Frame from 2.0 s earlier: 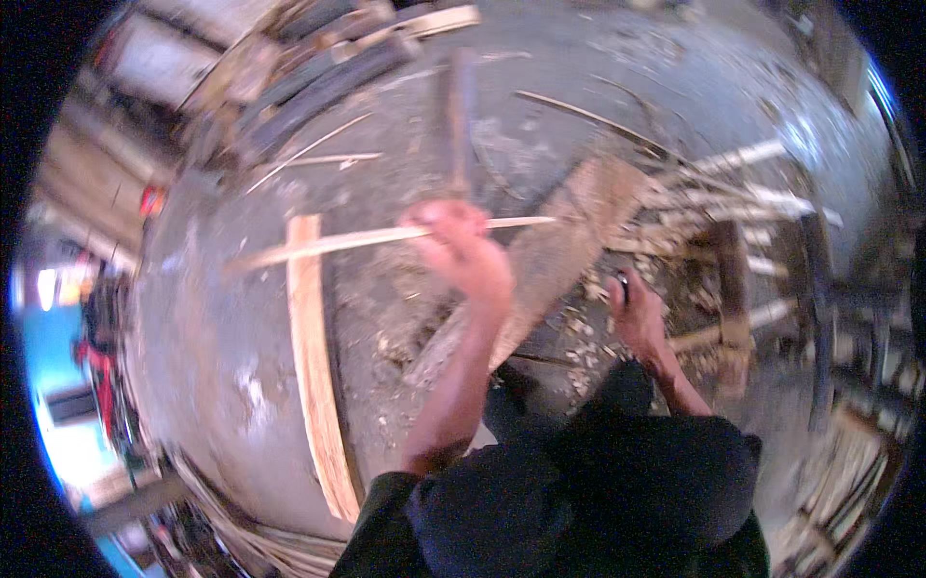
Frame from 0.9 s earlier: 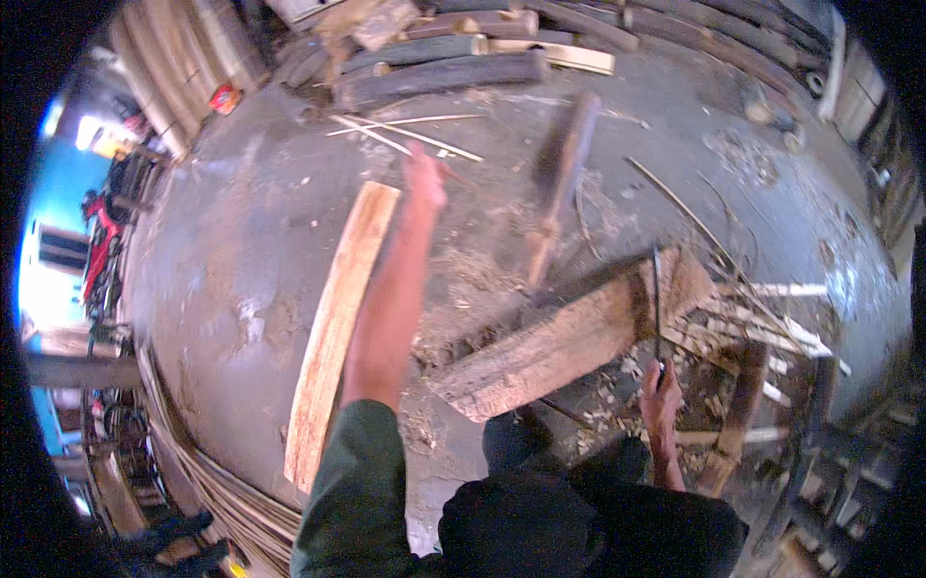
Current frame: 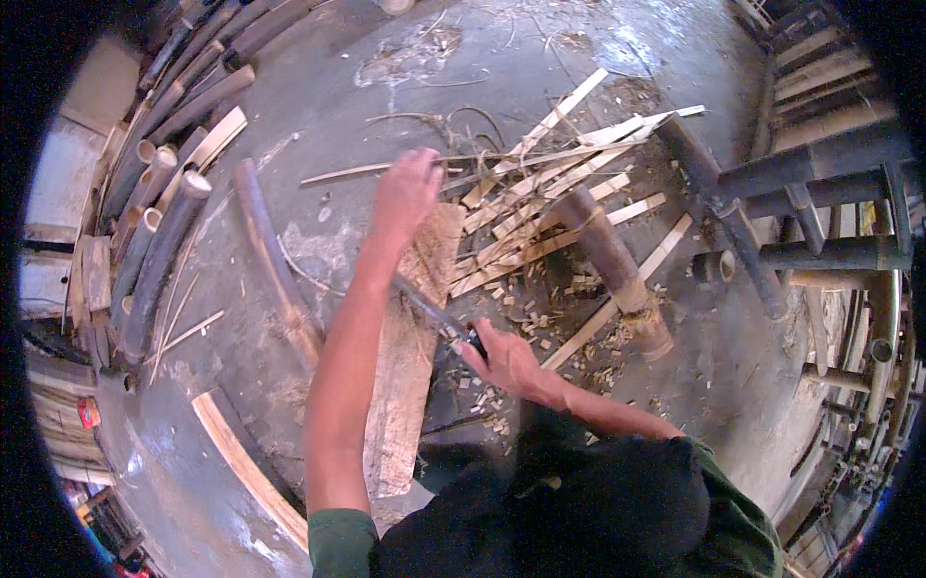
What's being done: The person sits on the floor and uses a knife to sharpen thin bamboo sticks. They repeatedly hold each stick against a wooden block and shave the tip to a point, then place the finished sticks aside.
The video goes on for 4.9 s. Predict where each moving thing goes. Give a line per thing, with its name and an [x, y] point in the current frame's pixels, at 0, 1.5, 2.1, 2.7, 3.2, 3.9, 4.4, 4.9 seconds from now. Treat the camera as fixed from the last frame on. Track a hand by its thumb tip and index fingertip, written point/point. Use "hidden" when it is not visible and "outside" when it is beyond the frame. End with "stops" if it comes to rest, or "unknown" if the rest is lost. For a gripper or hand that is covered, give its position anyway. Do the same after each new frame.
large knife with black handle: [437, 314] [456, 293] [448, 290] [313, 370] [414, 319] [432, 283] [323, 366] [390, 301]
thin pale bamboo stick: hidden [193, 334] [236, 388] [291, 435] [306, 391] [292, 386] [294, 410] [297, 386]
left hand: [433, 170]/[425, 155] [50, 372]/[54, 295] unknown
right hand: [463, 347]/[474, 325] [486, 347]/[480, 317] [476, 355]/[473, 312] [402, 431]/[397, 391] [433, 356]/[440, 341] [455, 318]/[466, 317] [404, 427]/[396, 392] [426, 338]/[437, 328]

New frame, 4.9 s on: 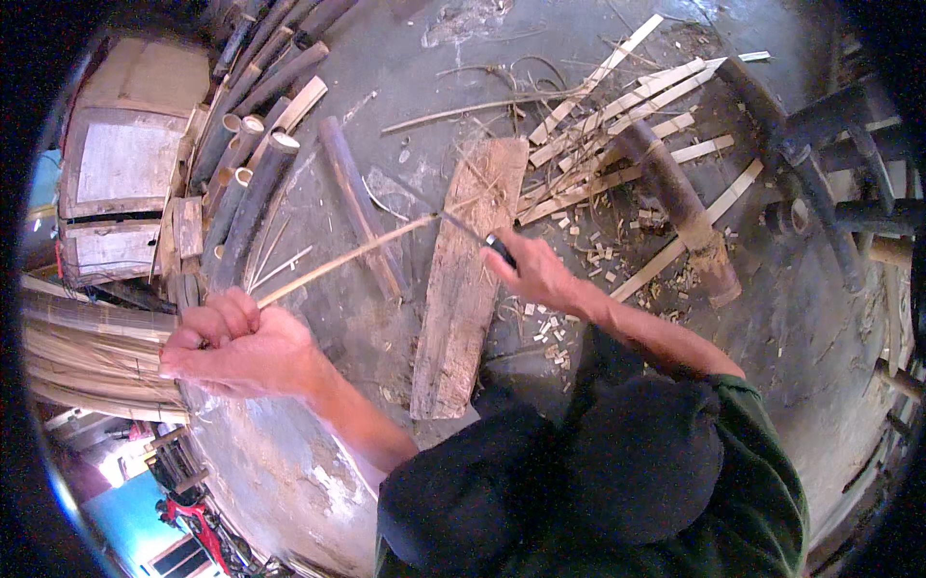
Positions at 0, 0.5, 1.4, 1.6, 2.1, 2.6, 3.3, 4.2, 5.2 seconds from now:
large knife with black handle: [453, 220] [482, 223] [374, 263] [416, 250] [484, 213] [411, 233] [488, 208] [421, 232] [440, 240]
thin pale bamboo stick: [347, 256] [348, 246] [322, 269] [322, 269] [332, 252] [328, 256] [334, 260] [324, 248] [314, 243]
left hand: [153, 362]/[203, 342] [151, 333]/[203, 320] [154, 383]/[212, 347] [156, 378]/[208, 345] [151, 350]/[206, 326] [150, 359]/[203, 335] [155, 366]/[204, 332] [158, 328]/[214, 302] [145, 309]/[191, 295]
right hand: [484, 253]/[497, 248] [499, 247]/[512, 243] [439, 307]/[441, 274] [458, 294]/[459, 269] [493, 245]/[503, 232] [472, 268]/[484, 263] [503, 238]/[516, 235] [460, 273]/[467, 252] [472, 274]/[480, 260]

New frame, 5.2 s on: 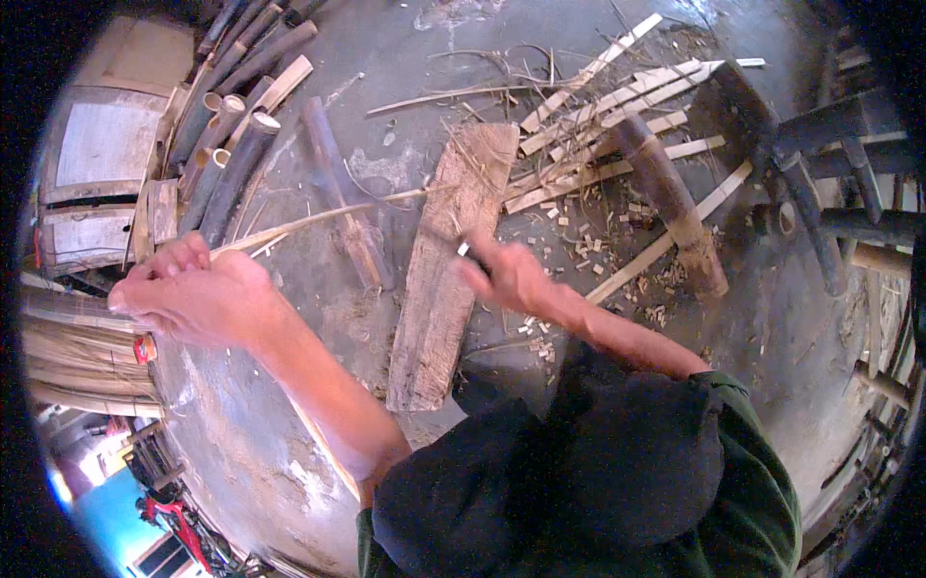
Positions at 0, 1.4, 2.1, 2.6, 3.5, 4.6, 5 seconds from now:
large knife with black handle: [427, 228] [473, 199] [451, 216] [471, 195] [482, 163] [435, 291] [441, 237]
thin pale bamboo stick: [297, 224] [296, 230] [289, 233] [293, 229] [351, 256] [436, 293] [446, 299]
left hand: [109, 296]/[159, 280] [122, 304]/[162, 283] [140, 286]/[166, 285] [158, 271]/[163, 264] [351, 246]/[352, 230] [444, 321]/[445, 296] [455, 338]/[458, 308]
right hand: [460, 265]/[469, 250] [492, 228]/[507, 234] [482, 242]/[496, 241] [490, 230]/[503, 234] [530, 228]/[525, 180] [502, 281]/[503, 264] [503, 238]/[511, 224]

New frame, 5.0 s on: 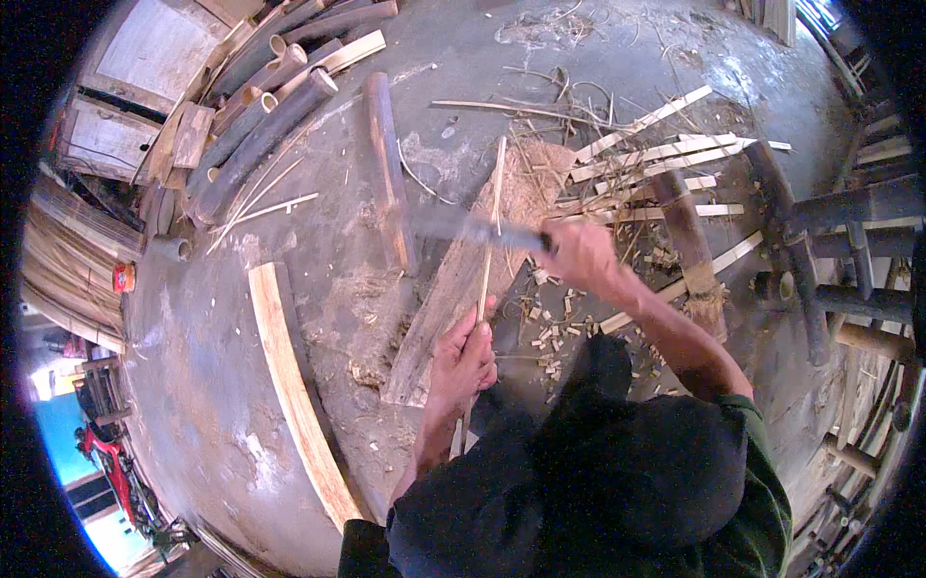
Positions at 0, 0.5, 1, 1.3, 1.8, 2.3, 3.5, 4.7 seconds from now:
large knife with black handle: [485, 233] [489, 242] [467, 292] [534, 187] [572, 150] [551, 151] [509, 224] [480, 210]
thin pale bamboo stick: [483, 289] [485, 295] [478, 285] [481, 300] [472, 304] [486, 300] [368, 305] [499, 298]
left hand: [485, 329]/[491, 302] [478, 343]/[488, 320] [475, 314]/[480, 288] [474, 341]/[474, 311] [473, 349]/[474, 320] [488, 348]/[491, 319] [318, 280]/[306, 249] [500, 322]/[508, 297]
right hand: [543, 247]/[553, 236] [551, 223]/[562, 215] [538, 293]/[537, 274] [562, 212]/[574, 207] [592, 190]/[600, 182] [576, 187]/[589, 188] [534, 257]/[542, 248] [550, 220]/[557, 208]

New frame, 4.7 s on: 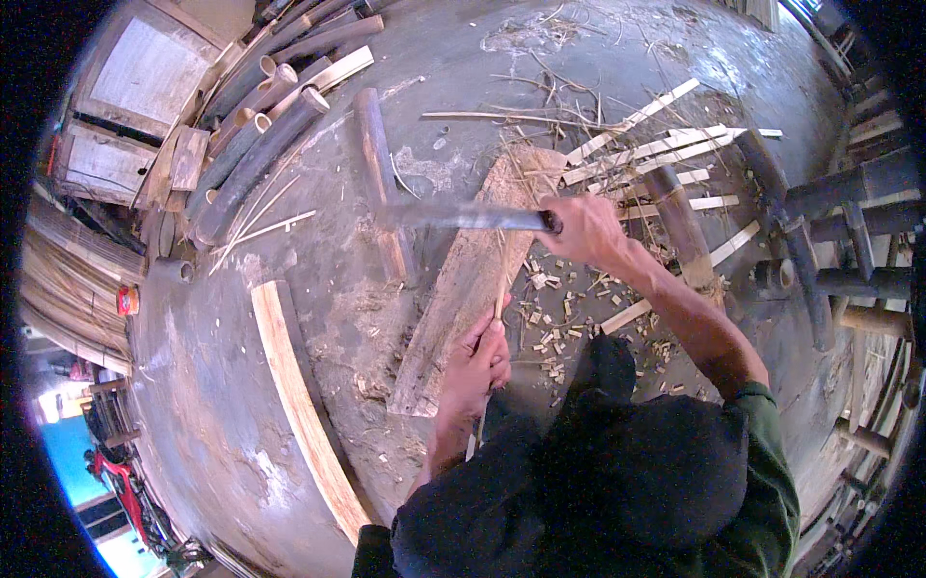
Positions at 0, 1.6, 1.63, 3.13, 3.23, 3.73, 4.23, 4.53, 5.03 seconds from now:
large knife with black handle: [477, 218] [588, 260] [583, 259] [569, 275] [579, 275] [364, 104] [255, 181] [272, 199] [249, 119]
thin pale bamboo stick: [499, 303] [333, 288] [317, 284] hidden hidden hidden hidden hidden hidden
wide dark split bamboo section: [383, 188] [383, 188] [383, 188] [252, 229] [259, 221] [270, 203] [320, 208] [333, 215] [320, 176]
left hand: [502, 327]/[508, 302] [327, 275]/[335, 275] [315, 273]/[323, 272] [240, 213]/[236, 201] [227, 220]/[219, 208] [299, 183]/[248, 186] [352, 192]/[303, 192] [369, 201]/[317, 205] [357, 164]/[299, 164]
right hand: [546, 224]/[553, 212] [604, 301]/[612, 304] [602, 304]/[609, 307] [588, 323]/[595, 293] [593, 316]/[598, 285] [487, 217]/[449, 160] [398, 291]/[361, 220] [401, 295]/[360, 226] [389, 247]/[365, 165]

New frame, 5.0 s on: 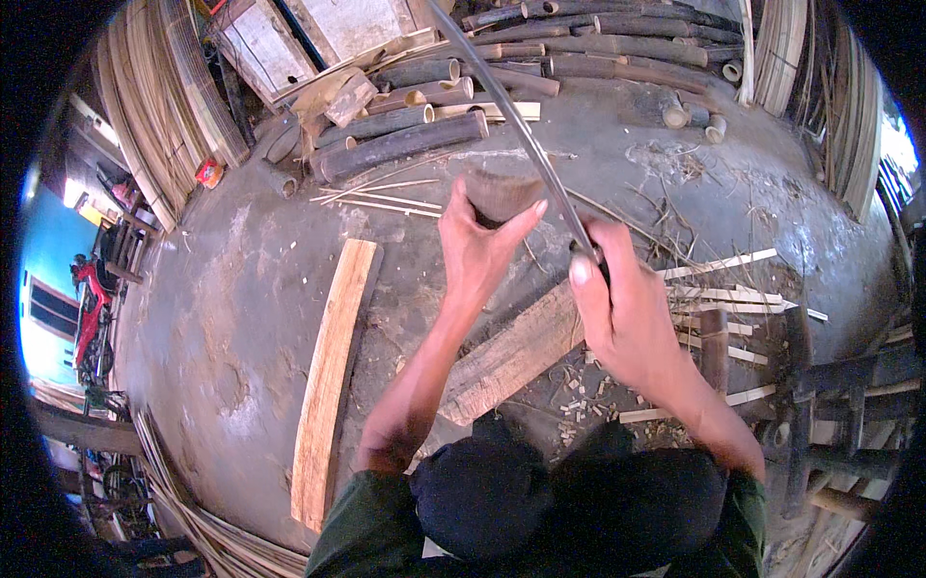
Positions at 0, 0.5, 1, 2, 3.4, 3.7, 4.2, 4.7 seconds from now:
large knife with black handle: [532, 152] [503, 116] [532, 185] [522, 169] [595, 354] [602, 238] [577, 183] [570, 195]
wide dark split bamboo section: [501, 199] [491, 167] [512, 181] [501, 181] [437, 248] stops
narrow dark bamboo strip: hidden hidden [527, 138] [513, 155] [458, 188] [470, 189] [527, 186] [533, 198]
left hand: [541, 209]/[497, 183] [463, 88]/[437, 74] [501, 83]/[491, 87] [527, 53]/[515, 52] [400, 81]/[416, 94] [435, 103]/[450, 114] [539, 197]/[540, 183] [542, 209]/[541, 193]
right hand: [575, 266]/[579, 219] [555, 195]/[561, 184] [540, 212]/[552, 201] [541, 214]/[548, 205] [586, 375]/[597, 363] [622, 308]/[624, 278] [637, 255]/[607, 216] [629, 256]/[595, 229]

